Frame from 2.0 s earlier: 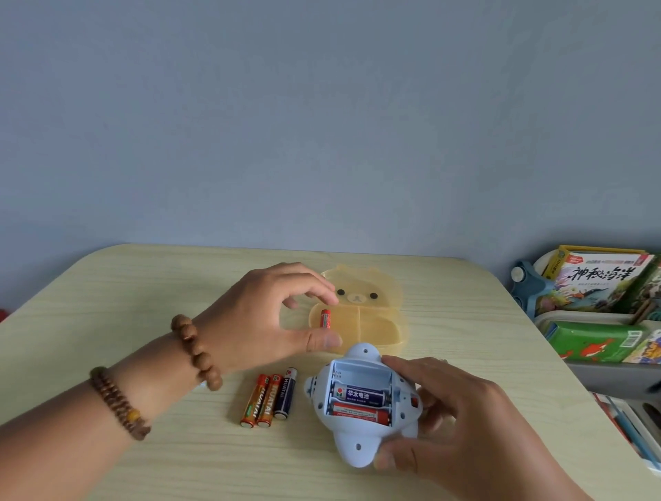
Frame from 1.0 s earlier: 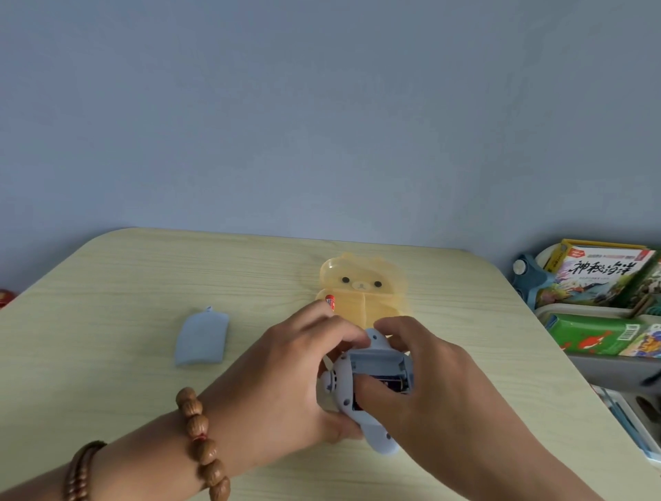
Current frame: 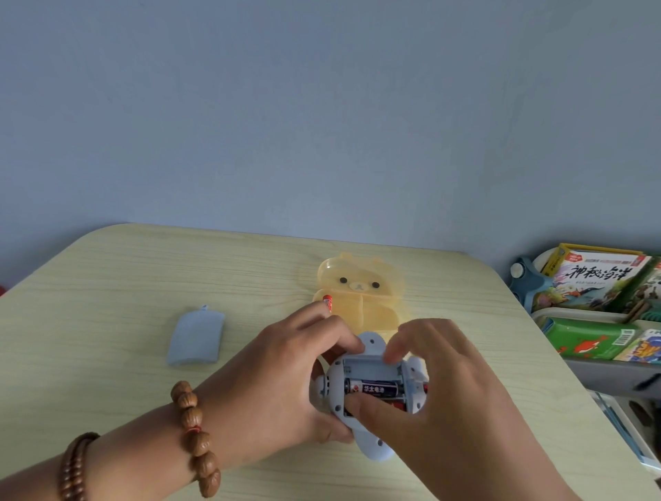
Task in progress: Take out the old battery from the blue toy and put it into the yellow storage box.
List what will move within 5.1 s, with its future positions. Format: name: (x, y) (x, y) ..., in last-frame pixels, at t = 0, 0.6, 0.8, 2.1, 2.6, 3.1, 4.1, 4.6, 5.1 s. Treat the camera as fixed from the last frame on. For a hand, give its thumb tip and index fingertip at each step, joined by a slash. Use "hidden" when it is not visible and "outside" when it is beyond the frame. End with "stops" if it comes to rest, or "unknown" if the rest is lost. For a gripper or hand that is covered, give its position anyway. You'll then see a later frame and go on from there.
blue toy: (372, 393) (374, 391) (371, 390) (369, 389) (391, 387) (407, 385) (413, 387) (395, 395) (385, 388)
dark blue battery: (376, 388) (413, 304) (410, 292) (346, 305) stops
red battery: (397, 405) (374, 408) (373, 406) (369, 401) (373, 396) (379, 398) (395, 402) (368, 339) (348, 291)
left hand: (361, 451)/(367, 358) (359, 441)/(366, 360) (351, 433)/(366, 357) (351, 433)/(363, 353) (409, 389)/(381, 339) (432, 389)/(393, 329) (426, 384)/(399, 375) (410, 363)/(389, 363) (359, 321)/(363, 278)
right hand: (355, 412)/(379, 355) (398, 304)/(401, 277) (404, 318)/(402, 280) (389, 460)/(368, 346) (396, 448)/(381, 349) (402, 447)/(380, 345) (401, 436)/(379, 355) (400, 454)/(383, 351) (406, 455)/(386, 341)

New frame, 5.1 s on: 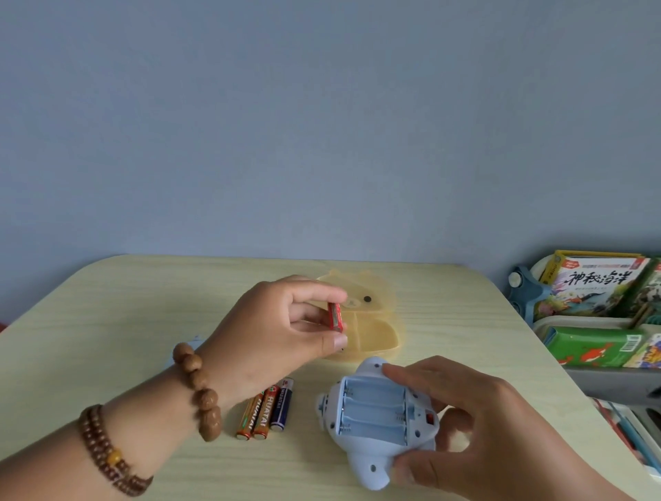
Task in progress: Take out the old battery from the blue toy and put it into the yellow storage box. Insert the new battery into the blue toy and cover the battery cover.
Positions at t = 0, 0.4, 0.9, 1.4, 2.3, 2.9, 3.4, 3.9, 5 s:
red battery: (336, 316) (351, 325) (342, 339) stops
orange battery: (249, 416) (249, 416) (249, 416) (249, 416) (367, 374) (370, 384) (372, 393) (366, 394) (366, 392)
left hand: (349, 346)/(352, 301) (361, 343)/(367, 312) (342, 344)/(344, 307) (253, 456)/(285, 377) (375, 385)/(391, 369) (380, 394)/(386, 385) outside/(390, 361) outside/(391, 368) (275, 448)/(288, 370)
right hand: (401, 490)/(375, 367) (390, 491)/(364, 368) (388, 491)/(368, 374) (383, 495)/(368, 375) (383, 477)/(368, 387) (382, 474)/(367, 384) (390, 478)/(379, 376) (388, 392)/(391, 397) (388, 473)/(382, 379)

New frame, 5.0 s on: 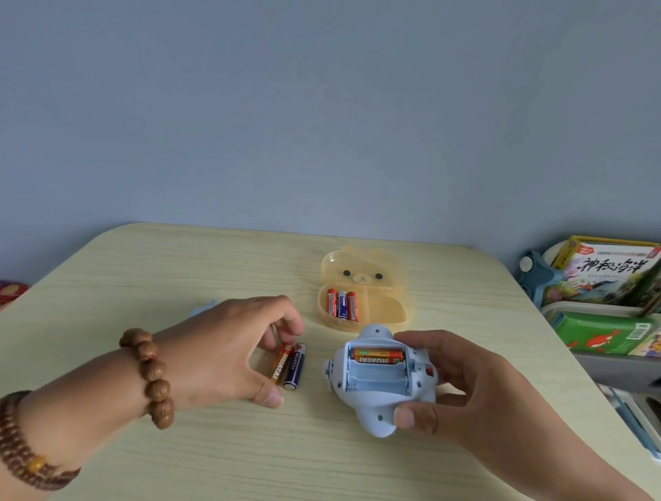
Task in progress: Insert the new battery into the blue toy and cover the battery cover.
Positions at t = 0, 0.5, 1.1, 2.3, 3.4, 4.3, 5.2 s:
blue toy: (379, 377) (379, 376) (386, 380) (377, 380) (381, 382) (392, 393) (375, 387)
orange battery: (281, 365) (329, 325) (384, 369) (376, 375) (385, 374) hidden (369, 381)
dark blue battery: (295, 367) (295, 367) hidden hidden (371, 340) (395, 395) (371, 396)
left hand: (287, 403)/(301, 333) (332, 337)/(346, 321) (398, 372)/(376, 351) (372, 378)/(352, 346) (370, 359)/(379, 332) (399, 388)/(407, 383) (388, 442)/(385, 337)
right hand: (395, 429)/(392, 346) (394, 426)/(393, 346) (393, 425)/(391, 347) (388, 435)/(387, 350) (386, 433)/(390, 348) (385, 438)/(387, 344) (391, 389)/(381, 356)

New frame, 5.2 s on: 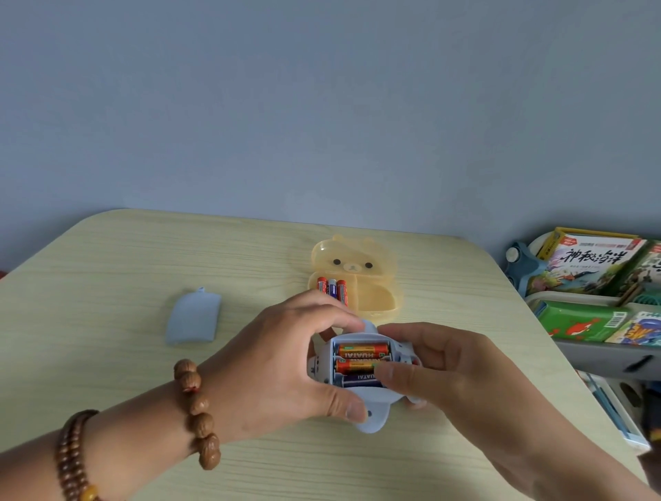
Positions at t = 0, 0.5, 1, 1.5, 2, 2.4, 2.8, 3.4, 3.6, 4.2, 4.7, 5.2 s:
blue battery cover: (194, 317) (194, 317) (194, 317) (194, 317) (207, 308) (257, 292) (363, 316) (369, 344) (362, 348) (357, 357) (362, 363) (369, 368)
dark blue battery: (359, 380) (369, 391) (360, 389) (362, 387) (357, 387) (358, 386) (357, 383) (382, 382) (379, 382) (374, 388) hidden hidden
left hand: (375, 424)/(374, 323) (377, 432)/(377, 330) (374, 431)/(376, 331) (368, 418)/(365, 327) (247, 307)/(205, 283) (283, 307)/(273, 261) (378, 356)/(383, 284) (389, 390)/(401, 307) (380, 393)/(394, 312) (374, 401)/(389, 323) (379, 411)/(389, 328) (384, 408)/(393, 335)
right hand: (379, 373)/(370, 342) (380, 353)/(367, 344) (384, 387)/(359, 353) (369, 424)/(362, 336) (369, 442)/(366, 331) (371, 435)/(364, 335) (365, 416)/(357, 335) (364, 417)/(357, 347) (362, 414)/(357, 349) (362, 422)/(355, 346) (364, 425)/(356, 351) (391, 345)/(360, 353)

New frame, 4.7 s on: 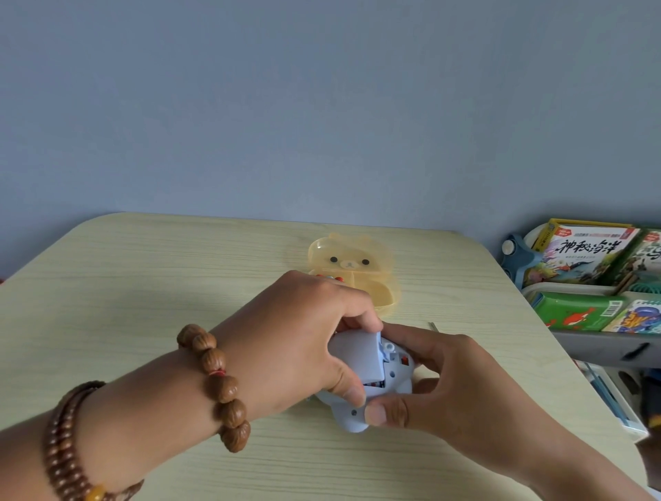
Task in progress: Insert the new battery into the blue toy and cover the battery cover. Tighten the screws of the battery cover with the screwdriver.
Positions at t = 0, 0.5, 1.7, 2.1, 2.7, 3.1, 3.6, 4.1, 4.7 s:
blue toy: (366, 376) (369, 376) (357, 368) stops
blue battery cover: (358, 356) (366, 362) (355, 361) (351, 364) (355, 369) stops
small black screwdriver: (434, 327) (434, 327) (434, 327) (446, 346) (436, 342) (420, 340) (409, 347) stops
left hand: (377, 404)/(386, 323) (382, 401)/(390, 329) (357, 401)/(369, 347) (356, 400)/(367, 350) (364, 403)/(374, 353) (366, 406)/(378, 350) (367, 404)/(379, 354) (365, 405)/(375, 353) (366, 403)/(373, 351)
right hand: (363, 418)/(353, 346) (388, 339)/(357, 347) (445, 337)/(433, 297) (465, 371)/(466, 367) (477, 336)/(449, 341) (429, 315)/(438, 339) (408, 316)/(375, 300) (388, 316)/(359, 288) (392, 313)/(356, 283)

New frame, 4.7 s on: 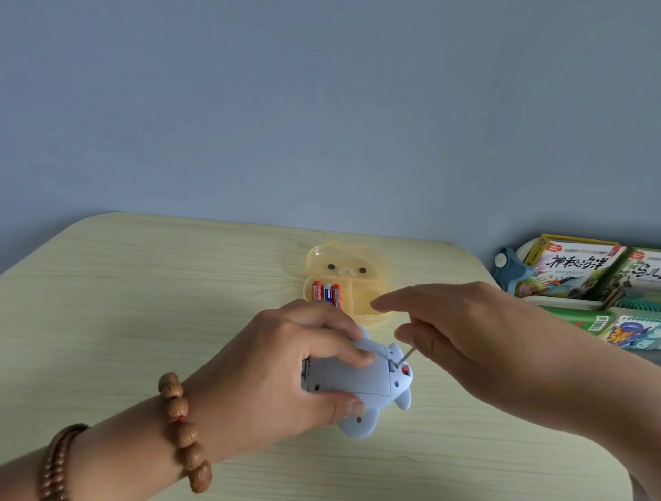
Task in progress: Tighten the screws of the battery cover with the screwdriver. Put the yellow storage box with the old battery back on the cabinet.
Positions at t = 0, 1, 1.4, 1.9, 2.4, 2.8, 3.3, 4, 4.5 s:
blue toy: (355, 379) (355, 380) (354, 382) (355, 381) (359, 379) (365, 382) (360, 352) (279, 208) (272, 223)
small black screwdriver: (407, 354) (406, 350) (415, 348) (445, 335) (441, 339) stops
left hand: (364, 410)/(372, 359) (362, 411)/(370, 360) (362, 412)/(369, 361) (360, 415)/(367, 367) (361, 413)/(367, 366) (366, 388)/(374, 350) (351, 372)/(357, 304) (278, 226)/(271, 198) (270, 238)/(263, 207)
right hand: (393, 322)/(357, 291) (391, 330)/(358, 287) (389, 347)/(346, 310) (444, 334)/(458, 346) (435, 334)/(451, 337) (387, 417)/(378, 351) (376, 422)/(378, 325) (294, 217)/(299, 201) (287, 231)/(295, 213)

